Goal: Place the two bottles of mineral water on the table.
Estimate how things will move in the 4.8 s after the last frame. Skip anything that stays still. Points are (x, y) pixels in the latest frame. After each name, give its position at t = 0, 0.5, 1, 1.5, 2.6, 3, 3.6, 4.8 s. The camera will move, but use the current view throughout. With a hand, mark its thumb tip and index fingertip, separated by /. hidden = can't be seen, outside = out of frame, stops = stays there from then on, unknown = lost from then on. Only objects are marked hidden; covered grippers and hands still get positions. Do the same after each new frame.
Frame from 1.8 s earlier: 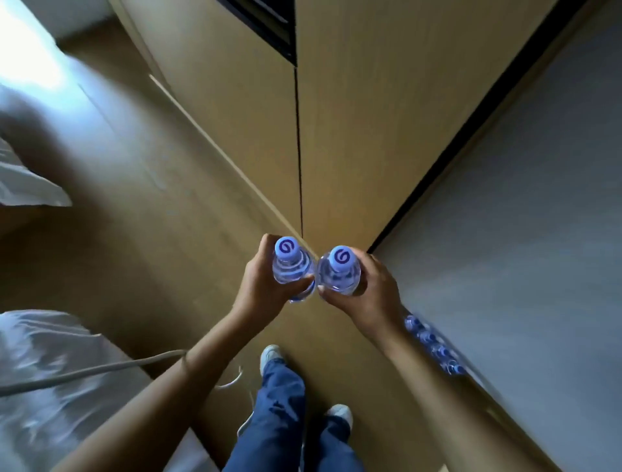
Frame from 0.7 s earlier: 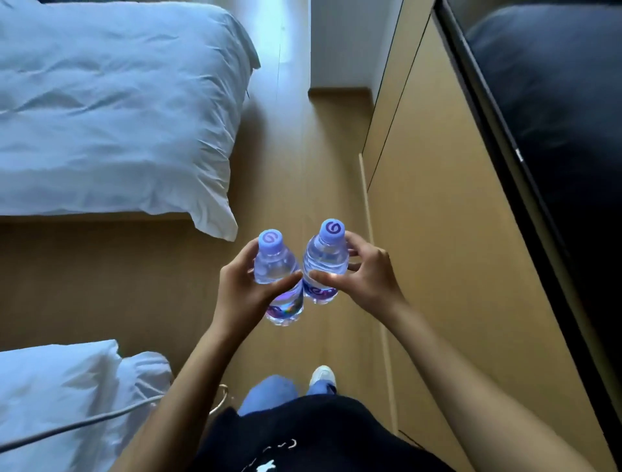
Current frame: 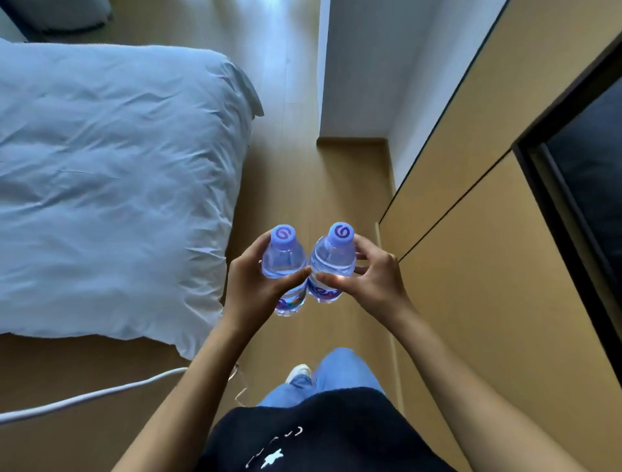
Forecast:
clear water bottle with blue cap: (286, 269) (289, 98) (274, 14) outside outside outside outside outside
clear water bottle with blue cap: (332, 263) (320, 89) outside outside outside outside outside outside
left hand: (310, 270)/(292, 241) (307, 86)/(294, 69) (288, 1)/outside outside outside outside outside outside
right hand: (317, 275)/(330, 238) (311, 99)/(318, 74) (290, 3)/outside outside outside outside outside outside

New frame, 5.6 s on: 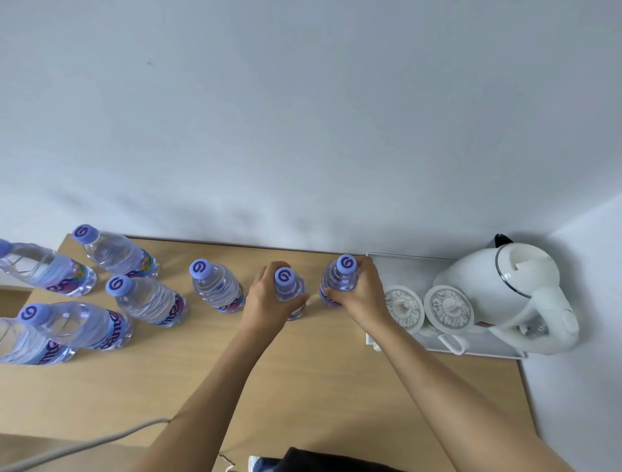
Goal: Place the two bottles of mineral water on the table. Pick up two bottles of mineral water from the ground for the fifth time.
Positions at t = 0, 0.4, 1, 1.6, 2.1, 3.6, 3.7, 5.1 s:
left hand: (305, 299)/(295, 274) (295, 326)/(265, 282) outside outside outside outside outside outside
right hand: (327, 293)/(342, 272) (332, 315)/(355, 279) outside outside outside outside outside outside

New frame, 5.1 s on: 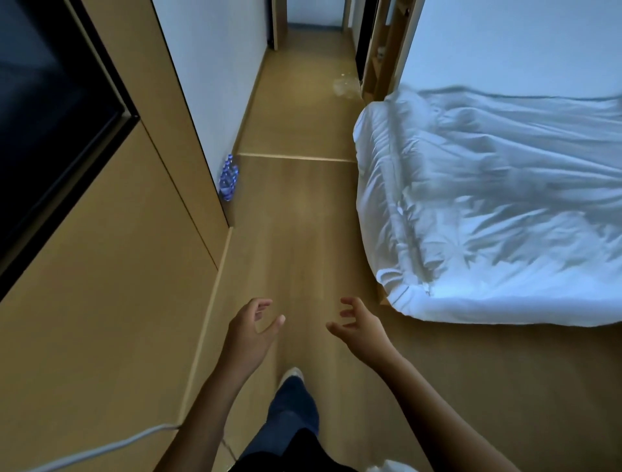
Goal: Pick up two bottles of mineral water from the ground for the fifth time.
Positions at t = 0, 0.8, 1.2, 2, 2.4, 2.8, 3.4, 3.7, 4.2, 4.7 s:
left hand: (283, 314)/(275, 299) (285, 126)/(280, 122) (275, 84)/(269, 83) (249, 49)/(243, 50) (242, 43)/(236, 45) (233, 57)/(227, 61) (230, 94)/(226, 99) (237, 123)/(232, 127) (235, 157)/(229, 159) (233, 164)/(223, 165)
right hand: (326, 320)/(340, 297) (314, 134)/(322, 129) (302, 93)/(307, 89) (271, 51)/(273, 50) (259, 42)/(257, 43) (243, 53)/(239, 54) (234, 86)/(228, 88) (239, 116)/(233, 117) (240, 156)/(235, 155) (237, 164)/(230, 161)

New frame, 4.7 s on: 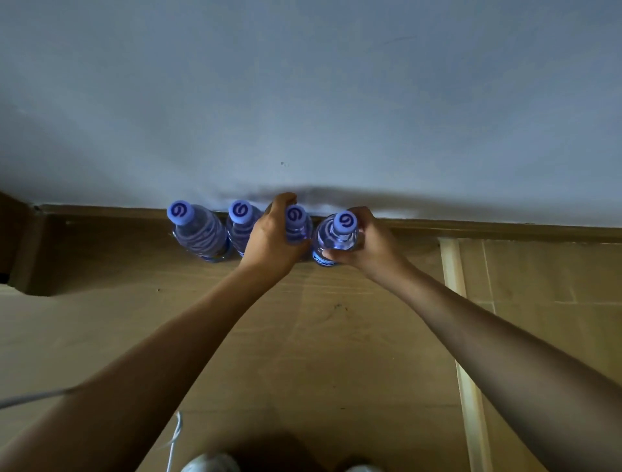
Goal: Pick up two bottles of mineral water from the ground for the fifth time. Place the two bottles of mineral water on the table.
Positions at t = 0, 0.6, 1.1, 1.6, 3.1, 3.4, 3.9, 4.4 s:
clear water bottle with blue cap: (296, 230) (302, 248) hidden hidden hidden hidden hidden hidden
clear water bottle with blue cap: (335, 237) (350, 249) hidden hidden hidden hidden hidden hidden
left hand: (311, 242)/(295, 198) (315, 259)/(306, 234) unknown

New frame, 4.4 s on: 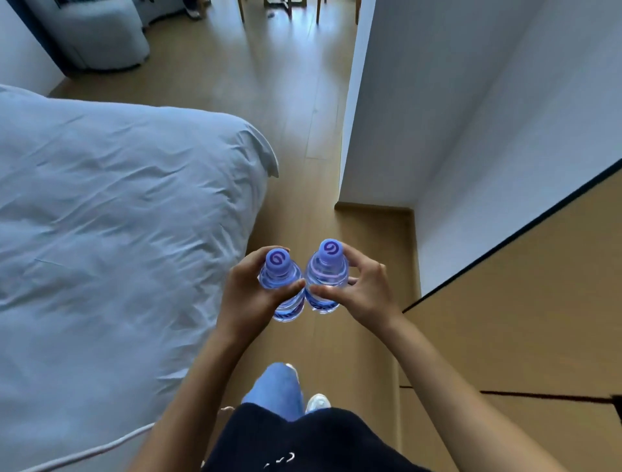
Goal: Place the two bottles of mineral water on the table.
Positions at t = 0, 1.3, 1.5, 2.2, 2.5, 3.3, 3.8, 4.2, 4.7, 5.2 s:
clear water bottle with blue cap: (282, 284) outside outside outside outside outside outside outside outside outside
clear water bottle with blue cap: (327, 276) outside outside outside outside outside outside outside outside outside
left hand: (302, 283)/(287, 257) outside outside outside outside outside outside outside outside outside
right hand: (310, 285)/(327, 244) outside outside outside outside outside outside outside outside outside

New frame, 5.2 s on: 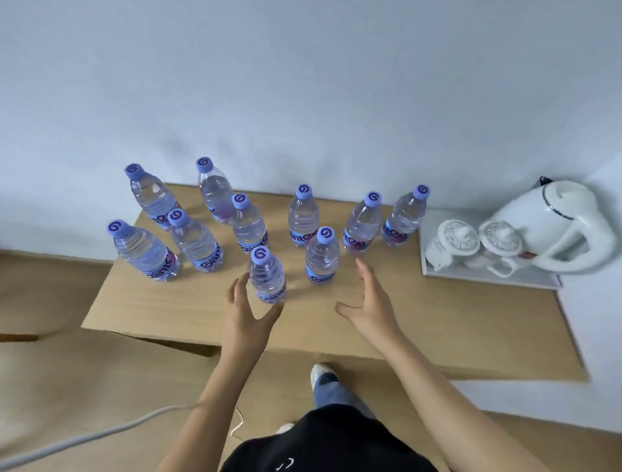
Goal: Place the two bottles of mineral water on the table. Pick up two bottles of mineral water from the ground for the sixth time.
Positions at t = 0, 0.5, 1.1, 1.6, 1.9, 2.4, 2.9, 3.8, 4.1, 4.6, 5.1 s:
left hand: (280, 304)/(250, 274) (406, 436)/(396, 387) outside outside outside outside outside outside outside outside outside
right hand: (335, 306)/(357, 260) outside/(507, 460) outside outside outside outside outside outside outside outside outside

